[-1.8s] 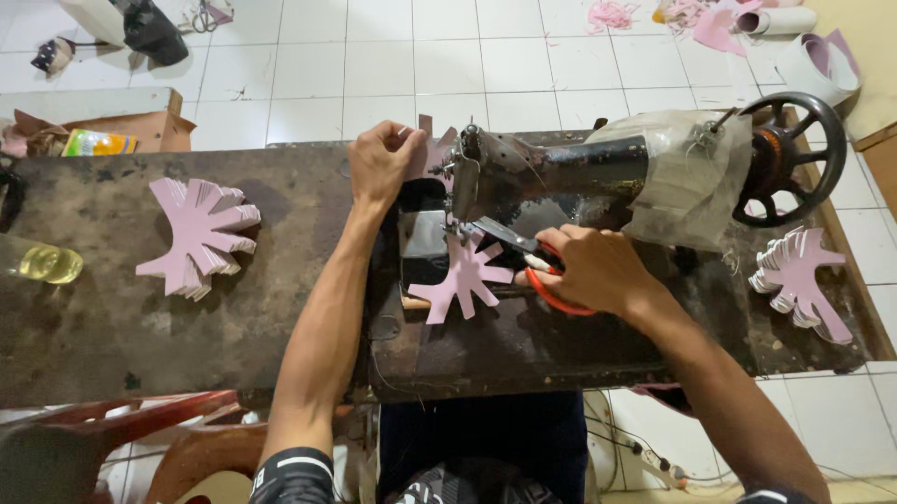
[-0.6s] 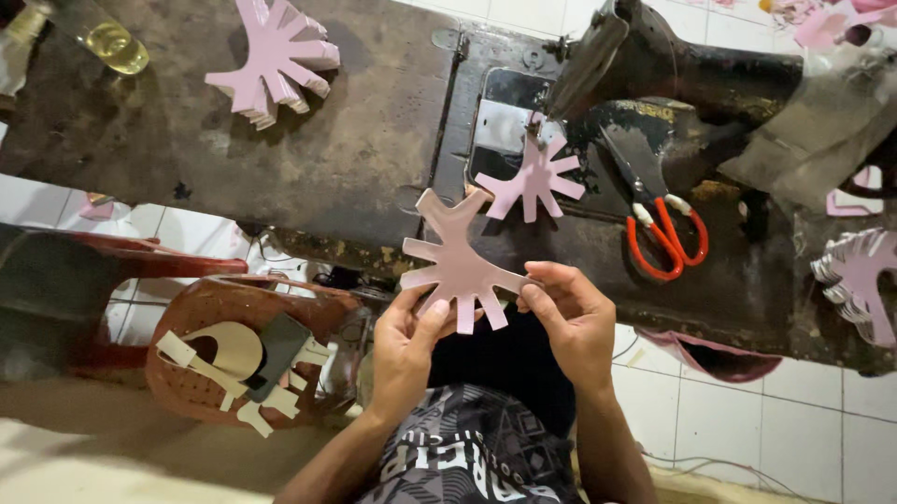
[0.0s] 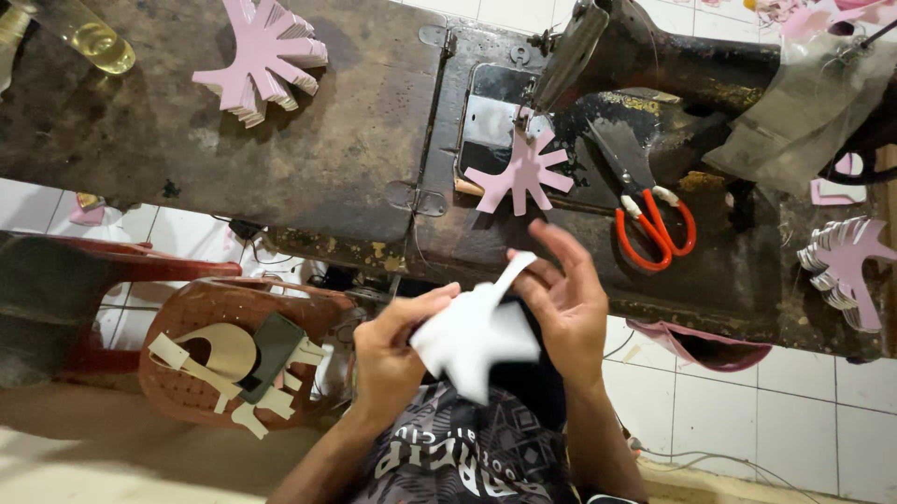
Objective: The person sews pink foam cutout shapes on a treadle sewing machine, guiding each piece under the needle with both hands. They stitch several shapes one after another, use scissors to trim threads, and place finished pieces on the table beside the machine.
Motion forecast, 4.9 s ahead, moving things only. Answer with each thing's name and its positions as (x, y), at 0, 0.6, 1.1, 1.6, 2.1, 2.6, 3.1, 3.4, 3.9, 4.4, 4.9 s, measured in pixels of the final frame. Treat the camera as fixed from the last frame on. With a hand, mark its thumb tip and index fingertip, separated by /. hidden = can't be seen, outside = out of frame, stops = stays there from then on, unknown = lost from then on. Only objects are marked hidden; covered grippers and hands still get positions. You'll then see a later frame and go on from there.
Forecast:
red-handled scissors: (641, 203) (641, 203) (641, 203) (641, 203) (641, 203) (641, 203) (641, 203) (634, 199) (682, 205) stops
pink foam cutout: (474, 333) (486, 319) (479, 261) (539, 273) outside (864, 260) stops
left hand: (445, 313)/(443, 295) (460, 323)/(456, 302) (481, 304)/(478, 270) (534, 312)/(537, 284) (704, 278)/(702, 270) (676, 265)/(673, 258) (685, 265)/(690, 254) (625, 248)/(635, 235) (526, 192)/(523, 183) (526, 196)/(526, 185) (516, 153)/(516, 135)
right hand: (523, 283)/(547, 238) (528, 300)/(551, 242) (555, 274)/(546, 250) (582, 286)/(588, 265) outside (885, 296)/outside outside (651, 192)/(665, 159) (605, 194)/(613, 162) (614, 199)/(625, 168) (621, 162)/(634, 126)

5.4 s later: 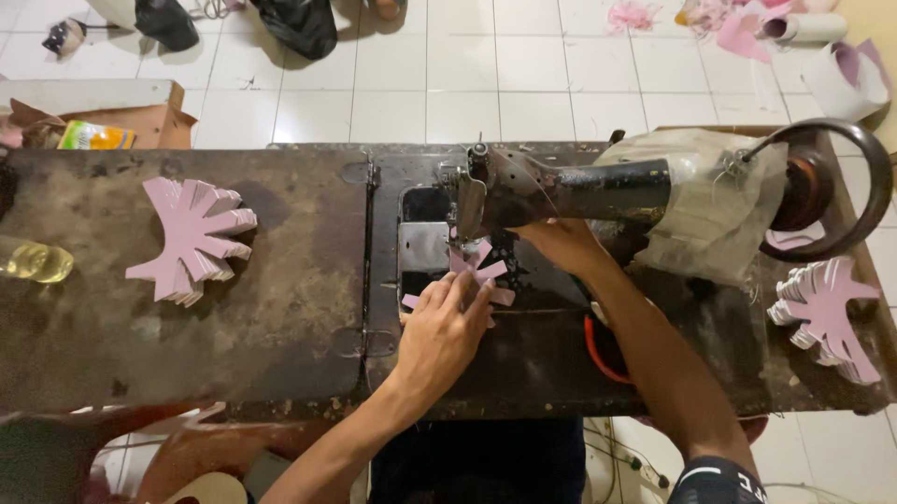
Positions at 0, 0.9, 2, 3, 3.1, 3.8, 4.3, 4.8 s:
pink foam cutout: (467, 280) (443, 269) (449, 232) (458, 281) (460, 279) (459, 266) (442, 262) (444, 232)
left hand: (486, 317)/(486, 282) (501, 303)/(481, 282) (455, 260)/(453, 223) (499, 324)/(473, 282) (491, 314)/(475, 278) (488, 309)/(491, 275) (475, 299)/(465, 280) (422, 256)/(445, 225)
right hand: (508, 220)/(505, 217) (510, 235)/(500, 234) (504, 234)/(492, 232) (503, 234)/(493, 233) (507, 233)/(496, 224) (499, 234)/(490, 229) (501, 236)/(494, 235) (503, 234)/(492, 215)

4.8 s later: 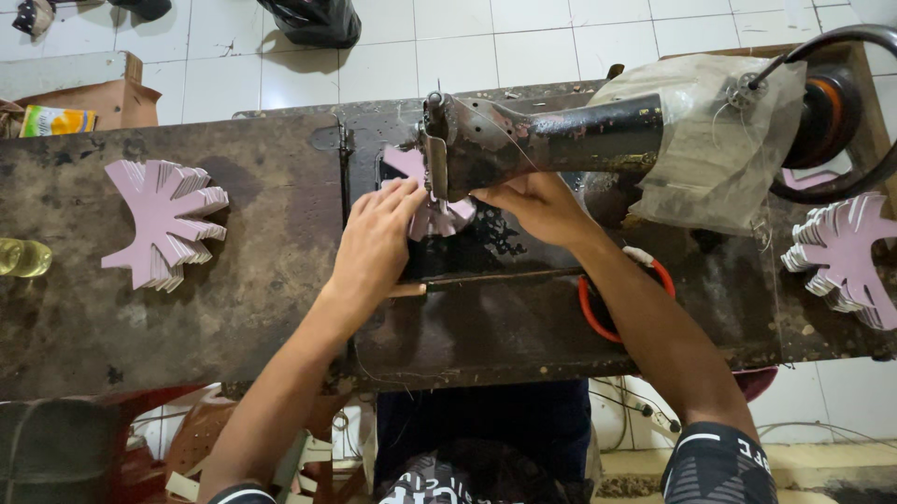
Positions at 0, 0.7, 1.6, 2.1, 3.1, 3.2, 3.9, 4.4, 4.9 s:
pink foam cutout: (428, 196) (424, 184) (430, 244) (439, 243) (418, 207) (415, 197) (423, 184) (400, 190) (434, 255)
left hand: (399, 224)/(421, 189) (435, 223)/(435, 186) (482, 286)/(446, 251) (465, 288)/(467, 251) (412, 233)/(410, 203) (409, 217)/(417, 185) (434, 223)/(433, 187) (433, 243)/(409, 205) (476, 279)/(452, 249)
right hand: (483, 194)/(471, 174) (483, 193)/(474, 194) (485, 194)/(475, 183) (481, 194)/(469, 183) (485, 195)/(477, 194) (482, 193)/(469, 171) (481, 194)/(470, 171) (484, 195)/(478, 198) (486, 192)/(476, 174)

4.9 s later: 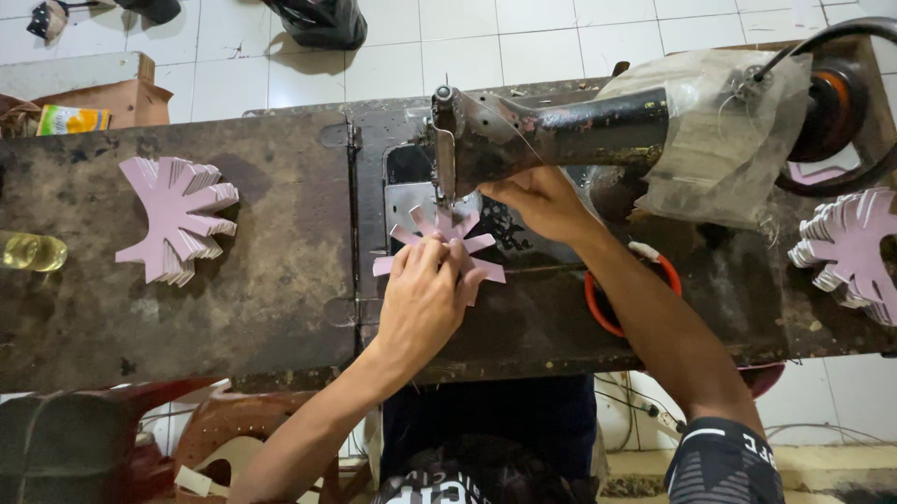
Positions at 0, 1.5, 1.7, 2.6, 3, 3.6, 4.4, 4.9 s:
pink foam cutout: (440, 249) (434, 202) (440, 200) (431, 184) (407, 179) (452, 235) (455, 220) (428, 204)
left hand: (482, 273)/(458, 243) (428, 249)/(422, 221) (419, 229)/(422, 193) (448, 216)/(449, 177) (440, 235)/(419, 193) (474, 276)/(456, 242) (438, 263)/(448, 231) (415, 204)/(411, 180)
right hand: (492, 187)/(482, 169) (488, 189)/(500, 212) (486, 188)/(474, 180) (484, 188)/(477, 186) (487, 190)/(483, 193) (489, 190)/(485, 201) (484, 192)/(496, 212) (490, 191)/(483, 197)

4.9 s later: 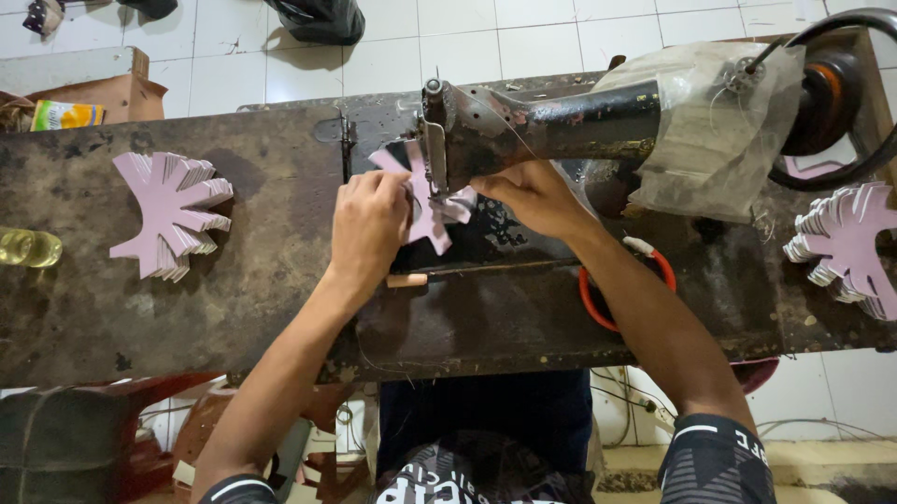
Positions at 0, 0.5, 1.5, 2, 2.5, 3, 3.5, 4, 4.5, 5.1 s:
pink foam cutout: (422, 199) (427, 195) (441, 228) (441, 218) (436, 209) (425, 190) (426, 184) (412, 150) (396, 224) (425, 238)
left hand: (408, 199)/(405, 175) (447, 218)/(447, 172) (476, 283)/(438, 238) (444, 261)/(440, 231) (434, 253)/(435, 222) (415, 196)/(412, 174) (441, 222)/(438, 184) (433, 215)/(427, 184) (460, 268)/(419, 220) (448, 264)/(439, 231)
right hand: (484, 186)/(477, 192) (476, 184)/(483, 195) (481, 183)/(474, 188) (476, 182)/(483, 199) (478, 185)/(510, 211) (476, 185)/(481, 201) (479, 187)/(479, 200) (476, 185)/(469, 182) (478, 186)/(497, 211) (474, 184)/(506, 205)

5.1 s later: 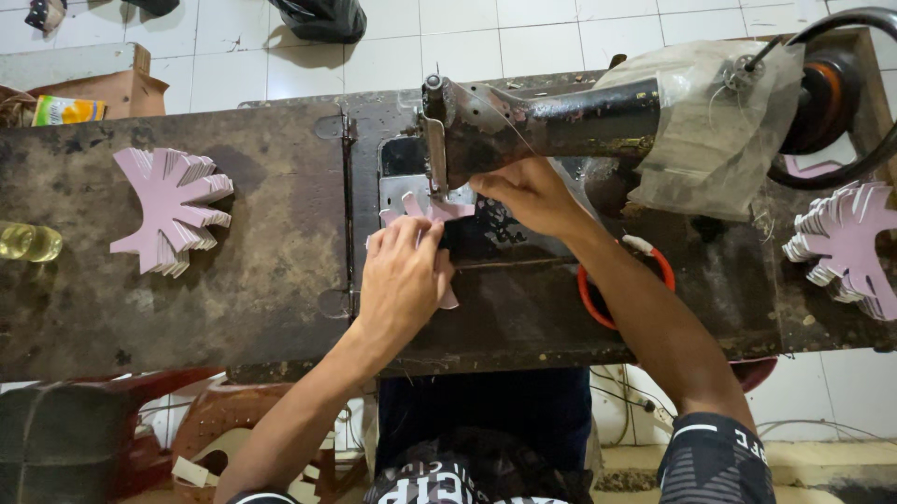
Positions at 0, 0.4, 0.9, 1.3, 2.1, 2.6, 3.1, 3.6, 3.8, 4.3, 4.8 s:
red-handled scissors: (612, 267) (612, 267) (612, 267) (612, 267) (612, 267) (612, 267) (612, 267) (612, 267) (612, 267) (612, 267) (592, 250)
pink foam cutout: (425, 235) (400, 198) (393, 176) (397, 158) (392, 147) stops
pink foam cutout: (160, 207) (160, 207) (160, 207) (160, 207) (138, 203) (304, 285) (437, 273) (444, 260) (444, 260) (448, 251) (445, 268)
left hand: (447, 261)/(439, 228) (410, 234)/(418, 204) (440, 219)/(424, 183) (435, 214)/(426, 185) (188, 211)/(144, 207) (299, 292)/(301, 250) (441, 279)/(431, 235) (445, 263)/(436, 220) (443, 267)/(439, 223) (437, 255)/(435, 218) (408, 183)/(395, 156)
right hand: (473, 182)/(506, 202) (474, 181)/(474, 195) (488, 190)/(497, 185) (853, 109)/(883, 67) (560, 271)/(573, 253) (466, 297)/(465, 252) (478, 188)/(482, 167) (463, 156)/(480, 60) (462, 157)/(474, 72) (545, 234)/(548, 179) (587, 282)/(601, 215)

